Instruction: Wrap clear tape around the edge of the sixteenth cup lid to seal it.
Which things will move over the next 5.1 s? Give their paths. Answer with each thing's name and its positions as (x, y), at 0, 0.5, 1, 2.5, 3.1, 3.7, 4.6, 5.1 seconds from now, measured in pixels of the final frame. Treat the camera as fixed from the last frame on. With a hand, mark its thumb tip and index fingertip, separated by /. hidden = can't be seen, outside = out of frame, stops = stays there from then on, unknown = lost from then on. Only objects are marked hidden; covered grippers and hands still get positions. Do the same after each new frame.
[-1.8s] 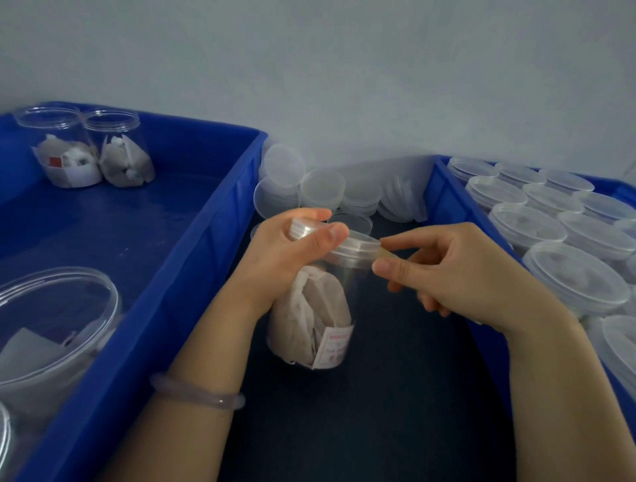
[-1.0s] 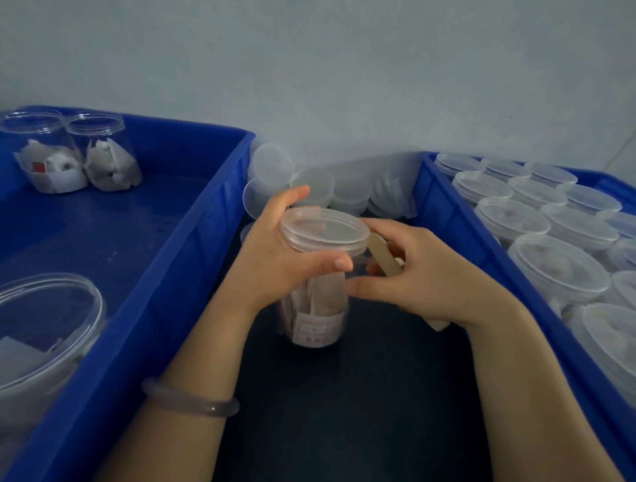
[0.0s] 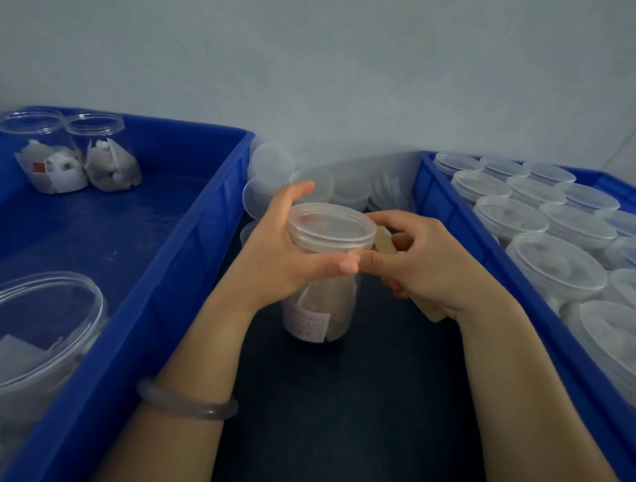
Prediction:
clear lidded plastic cup with sachets: (324, 276) (308, 289) (317, 298) (315, 300) (319, 295) (307, 273) (294, 271) (296, 275)
roll of clear tape: (407, 274) (401, 270) (407, 287) (386, 279) (380, 293) (382, 315) (370, 305) (370, 305)
left hand: (360, 272)/(319, 180) (336, 262)/(306, 196) (342, 282)/(331, 209) (349, 279)/(356, 243) (364, 247)/(359, 257) (336, 253)/(337, 248) (257, 240)/(281, 232) (246, 246)/(278, 232)
right hand: (350, 261)/(344, 224) (357, 271)/(340, 223) (357, 291)/(333, 236) (348, 303)/(363, 210) (360, 282)/(351, 287) (337, 316)/(339, 246) (322, 268)/(332, 231) (334, 268)/(334, 271)

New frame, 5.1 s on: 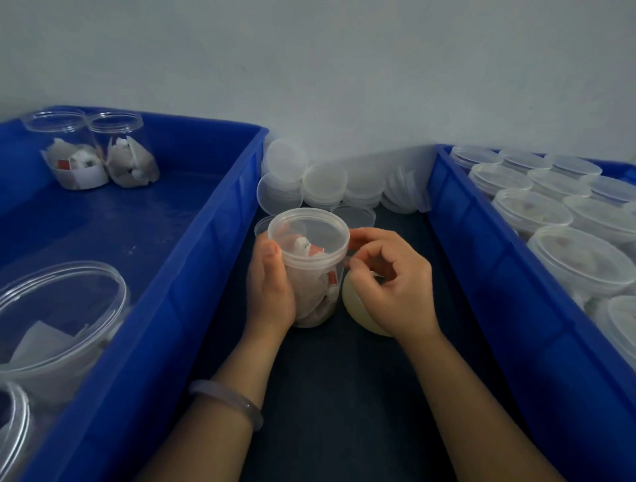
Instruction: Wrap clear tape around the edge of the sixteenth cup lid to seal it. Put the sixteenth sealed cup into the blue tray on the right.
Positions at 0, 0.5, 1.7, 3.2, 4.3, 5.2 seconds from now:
clear lidded plastic cup with sachets: (311, 268) (308, 274) (324, 278) (525, 86) (492, 118) (492, 118)
left hand: (262, 239)/(292, 226) (256, 241)/(295, 234) (298, 230)/(314, 216) (519, 44)/(495, 55) (389, 12)/(410, 24) (118, 131)/(120, 126)
right hand: (349, 262)/(349, 265) (346, 253)/(346, 252) (351, 236)/(347, 218) (582, 28)/(569, 19) (405, 12)/outside (132, 149)/(113, 122)

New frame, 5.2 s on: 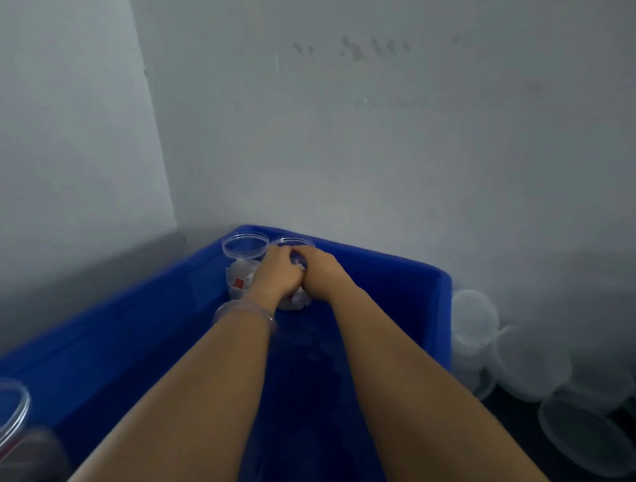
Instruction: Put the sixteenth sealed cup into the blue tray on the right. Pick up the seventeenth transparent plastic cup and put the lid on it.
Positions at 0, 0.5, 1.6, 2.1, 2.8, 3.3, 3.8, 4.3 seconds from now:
clear plastic cup with sachets: (293, 273) (396, 238) outside outside outside outside outside outside
round translucent plastic lid: (471, 441) (471, 441) (471, 436) outside outside outside outside outside
left hand: (295, 264)/(295, 255) (386, 217)/(399, 211) outside outside outside outside outside outside
right hand: (303, 283)/(291, 252) (415, 204)/(407, 204) outside/(499, 443) outside outside outside outside outside

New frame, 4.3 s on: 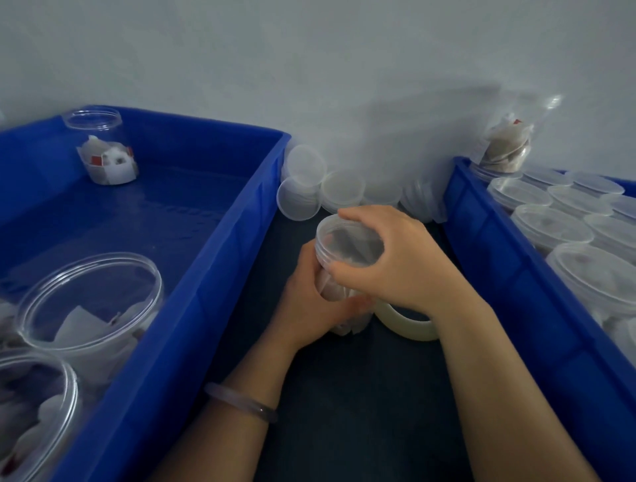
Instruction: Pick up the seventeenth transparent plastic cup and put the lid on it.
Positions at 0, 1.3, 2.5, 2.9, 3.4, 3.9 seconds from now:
round translucent plastic lid: (351, 241) (350, 245) (347, 242) (348, 243) (345, 244) (343, 252)
left hand: (375, 298)/(341, 237) (374, 305)/(343, 239) (374, 301)/(344, 249) (372, 305)/(344, 247) (370, 300)/(350, 259) (372, 299)/(365, 254)
right hand: (328, 263)/(333, 210) (317, 268)/(305, 229) (304, 242)/(309, 213) (298, 252)/(295, 223) (303, 237)/(313, 225) (303, 253)/(300, 248)

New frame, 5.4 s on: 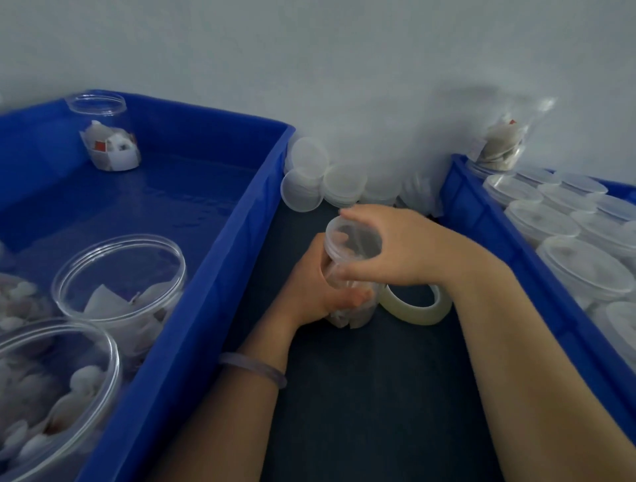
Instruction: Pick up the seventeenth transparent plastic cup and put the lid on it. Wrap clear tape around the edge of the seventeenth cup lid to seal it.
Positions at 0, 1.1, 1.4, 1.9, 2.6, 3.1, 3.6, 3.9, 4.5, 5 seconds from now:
roll of clear tape: (414, 295) (414, 295) (412, 283) (398, 281) (401, 285) (400, 285) (397, 286) (399, 285) (406, 287) (401, 291)
clear plastic cup with sachets: (353, 273) (342, 254) (332, 245) stops
round translucent plastic lid: (356, 238) (346, 224) (338, 214) stops
left hand: (374, 296)/(353, 238) (379, 272)/(330, 219) (354, 255)/(292, 209) (389, 295)/(372, 259) (380, 301)/(376, 291) (381, 302)/(378, 290) (383, 301)/(379, 292) (382, 297)/(380, 273) (377, 286)/(371, 265) (380, 302)/(376, 273)
right hand: (327, 277)/(332, 229) (363, 226)/(374, 205) (381, 298)/(381, 290) (392, 303)/(377, 286) (389, 314)/(378, 290) (387, 313)/(376, 293) (387, 313)/(374, 295) (387, 310)/(376, 291) (379, 304)/(386, 283) (381, 316)/(374, 284)

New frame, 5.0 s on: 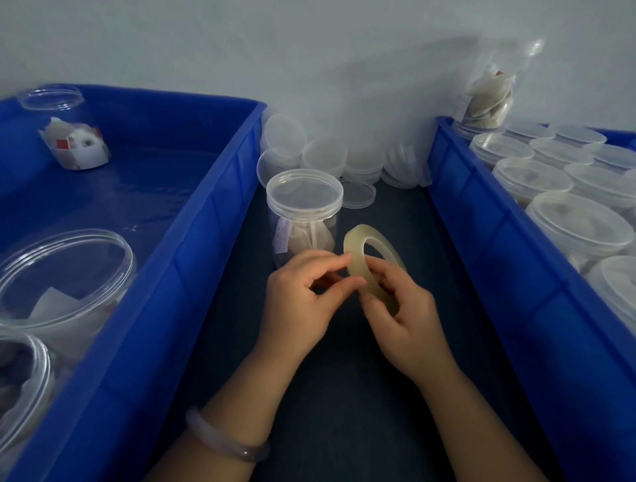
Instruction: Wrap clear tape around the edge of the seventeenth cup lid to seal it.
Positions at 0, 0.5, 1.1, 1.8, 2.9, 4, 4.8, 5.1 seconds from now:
roll of clear tape: (376, 265) (372, 270) (375, 218) (370, 213) (413, 247) (428, 276) (416, 254) (410, 261)
clear plastic cup with sachets: (304, 222) (304, 222) (304, 222) (307, 222) (318, 275) (321, 267) (316, 270) (317, 278)
round translucent plastic lid: (304, 191) (304, 191) (304, 191) (306, 190) (319, 217) (335, 214) (323, 215) (322, 220)
left hand: (359, 279)/(352, 249) (340, 264)/(345, 263) (325, 243)/(325, 247) (344, 229)/(301, 190) (323, 230)/(313, 213) (316, 196)/(323, 199) (310, 213)/(325, 217) (305, 221)/(342, 225)
right hand: (361, 294)/(352, 260) (352, 286)/(357, 252) (345, 230)/(340, 233) (340, 216)/(337, 224) (353, 238)/(357, 225) (350, 235)/(342, 231) (362, 237)/(339, 226) (344, 246)/(324, 215)

